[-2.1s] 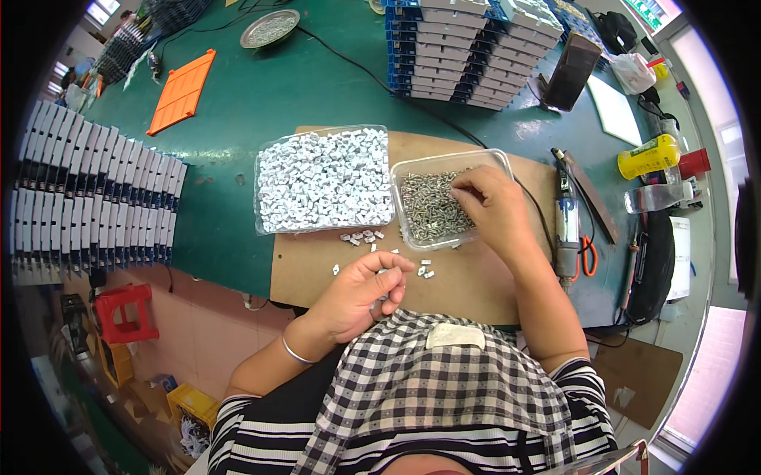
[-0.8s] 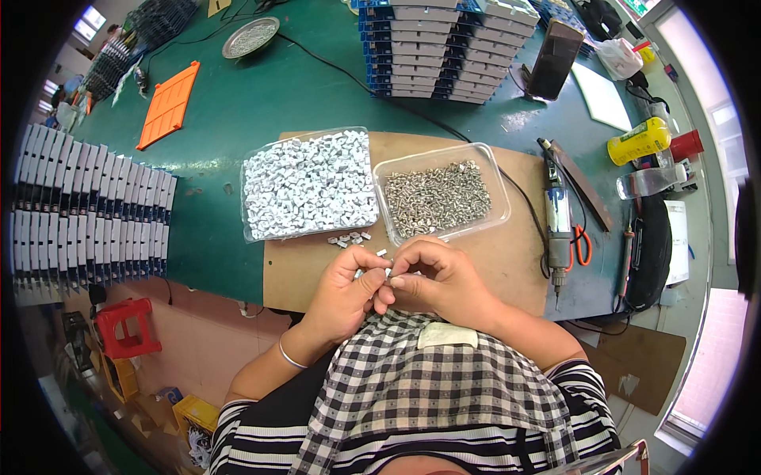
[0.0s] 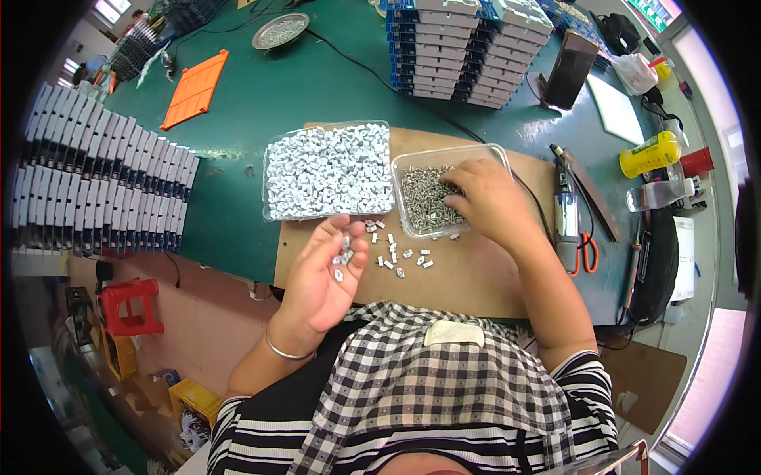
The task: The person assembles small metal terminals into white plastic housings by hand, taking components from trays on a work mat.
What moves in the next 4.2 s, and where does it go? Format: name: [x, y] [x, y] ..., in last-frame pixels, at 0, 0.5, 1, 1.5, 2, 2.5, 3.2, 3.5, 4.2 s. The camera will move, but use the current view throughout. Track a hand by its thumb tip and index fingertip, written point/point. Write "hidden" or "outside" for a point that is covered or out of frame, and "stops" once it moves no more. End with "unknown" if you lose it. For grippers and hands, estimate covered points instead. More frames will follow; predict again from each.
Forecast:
handful of white plastic housings: [342, 256] [376, 285] [377, 284] [383, 282] hidden hidden [369, 285] [370, 286] [367, 266]
small white plastic housing: hidden [392, 260] [396, 252] [402, 246] [401, 273] hidden hidden hidden hidden
small white plastic housing: hidden hidden hidden hidden hidden hidden [381, 260] [388, 259] [394, 268]
left hand: [337, 226]/[346, 214] [382, 250]/[398, 254] [387, 254]/[400, 251] [391, 250]/[407, 249] [400, 272]/[403, 276] [372, 251]/[375, 254] [373, 242]/[398, 252] [380, 256]/[398, 243] [388, 268]/[388, 262]
right hand: [454, 193]/[454, 180] [451, 181]/[455, 178] [463, 187]/[464, 178] [410, 256]/[409, 248] [405, 276]/[401, 267] [406, 254]/[394, 236] [447, 186]/[450, 182] [428, 246]/[430, 235] [395, 276]/[400, 264]

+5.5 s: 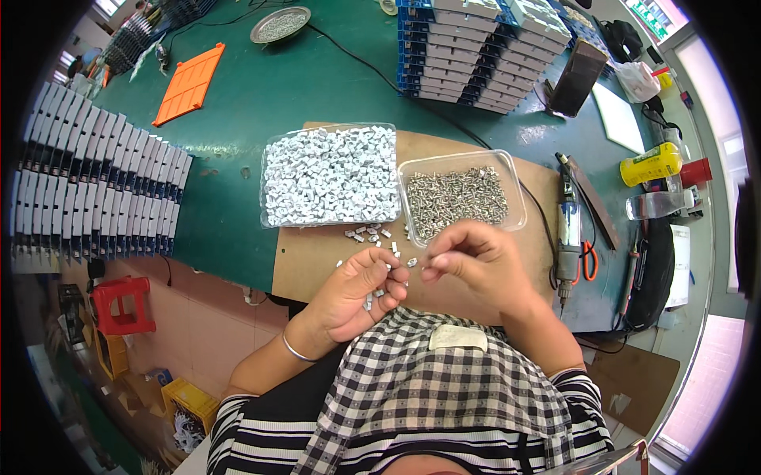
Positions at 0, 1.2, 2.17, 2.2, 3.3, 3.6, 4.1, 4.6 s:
handful of white plastic housings: [373, 298] hidden [384, 292] [380, 293] [372, 274] [369, 279] [365, 280] [373, 273]
left hand: [381, 263]/[395, 262] [409, 252]/[420, 263] [391, 262]/[407, 251] [386, 265]/[400, 252] [388, 275]/[389, 267] [391, 281]/[393, 275] [390, 280]/[388, 271] [387, 275]/[387, 264]
right hand: [435, 256]/[433, 257] [421, 264]/[421, 250] [466, 218]/[465, 209] [461, 229]/[461, 219] [406, 281]/[405, 275] [405, 285]/[407, 278] [400, 282]/[403, 278] [403, 275]/[404, 262]

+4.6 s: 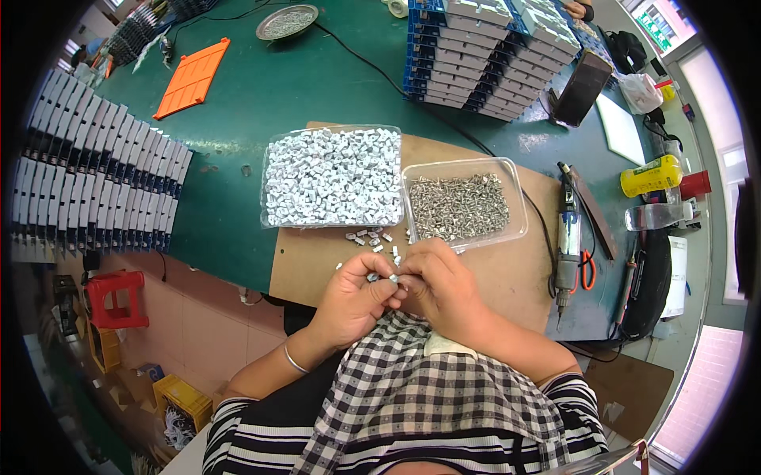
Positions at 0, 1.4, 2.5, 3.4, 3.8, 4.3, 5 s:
left hand: [387, 279]/[387, 268] [396, 279]/[398, 276] [386, 266]/[391, 255] [391, 278]/[399, 266] [394, 278]/[404, 268] [389, 272]/[394, 259] [397, 281]/[402, 274]
right hand: [403, 280]/[404, 266] [399, 276]/[411, 266] [402, 275]/[395, 259] [406, 283]/[409, 272] [400, 279]/[420, 276] [408, 279]/[409, 263] [404, 287]/[418, 275]

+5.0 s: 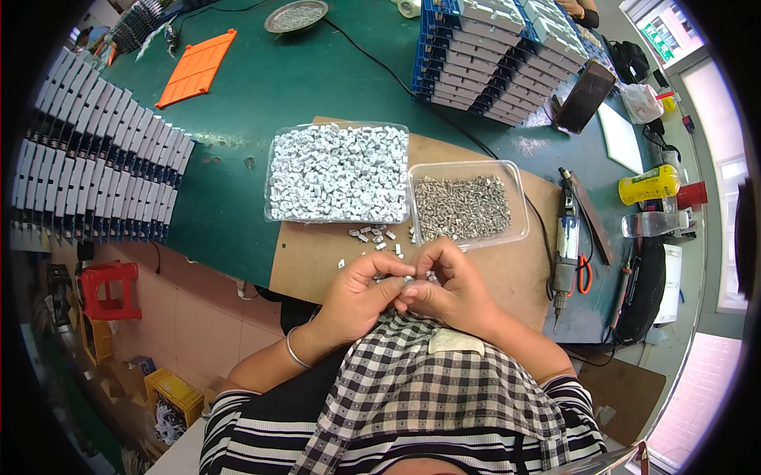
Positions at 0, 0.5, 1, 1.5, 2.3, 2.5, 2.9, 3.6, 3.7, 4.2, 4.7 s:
handful of white plastic housings: [371, 273] [369, 274] [349, 264] [372, 290] [385, 298] [390, 294] [388, 296] [366, 271] [355, 269] [381, 293] [378, 298]
small white plastic housing: [408, 279] [394, 270] hidden hidden hidden hidden hidden hidden hidden hidden hidden
small white plastic housing: hidden hidden hidden [377, 260] [400, 270] [399, 274] [401, 271] hidden hidden hidden hidden
left hand: [400, 279]/[405, 272] [388, 273]/[393, 264] [360, 251]/[362, 238] [378, 259]/[396, 245] [389, 266]/[398, 264] [392, 265]/[399, 262] [392, 270]/[402, 261] [384, 266]/[387, 251] [366, 258]/[372, 243] [384, 262]/[408, 258] [388, 273]/[403, 263]
right hand: [406, 285]/[420, 273] [399, 276]/[405, 270] [443, 211]/[442, 192] [460, 202]/[460, 195] [410, 284]/[410, 276] [408, 281]/[407, 276] [411, 277]/[411, 270] [423, 254]/[429, 241] [448, 220]/[451, 210] [444, 208]/[443, 201] [440, 214]/[440, 203]

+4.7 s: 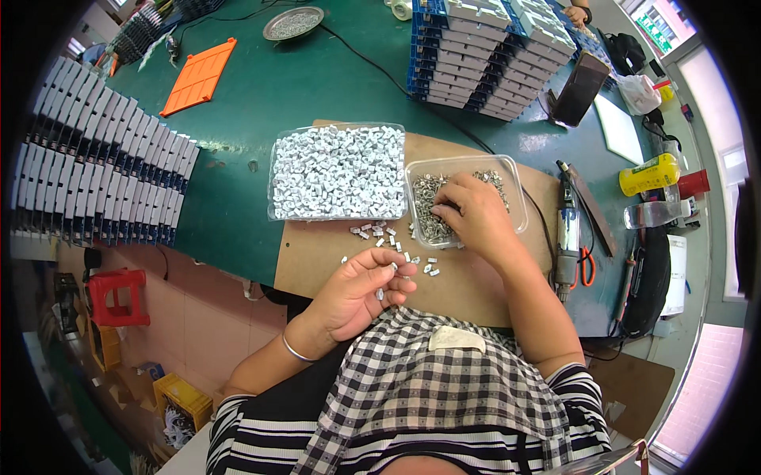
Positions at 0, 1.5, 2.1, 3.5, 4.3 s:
handful of white plastic housings: [379, 293] hidden [365, 280] hidden hidden
small white plastic housing: [394, 266] [409, 290] hidden hidden hidden
left hand: [389, 268]/[404, 258] [406, 293]/[408, 286] [359, 247]/[379, 248] [393, 272]/[399, 273] [369, 250]/[379, 241]
right hand: [440, 210]/[440, 199] [409, 296]/[416, 285] [446, 204]/[445, 195] [410, 283]/[415, 275] [461, 201]/[464, 189]

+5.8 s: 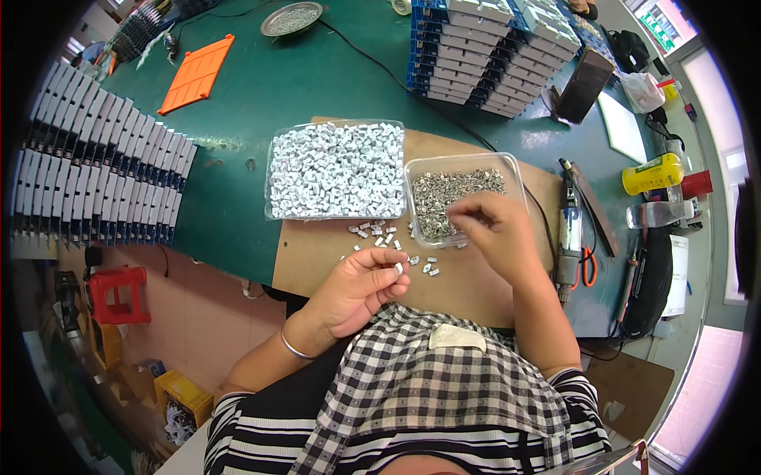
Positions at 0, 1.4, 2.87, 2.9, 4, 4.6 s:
handful of white plastic housings: hidden hidden [301, 168] [307, 179] [381, 287] [380, 271]
left hand: [392, 271]/[397, 260] [382, 230]/[381, 208] [287, 133]/[305, 133] [293, 139]/[309, 138] [394, 261]/[407, 259] [398, 263]/[406, 259]
right hand: [460, 216]/[460, 207] [470, 209]/[476, 191] [463, 203]/[461, 194] [462, 205]/[460, 196] [476, 194]/[482, 188] [416, 271]/[417, 265]

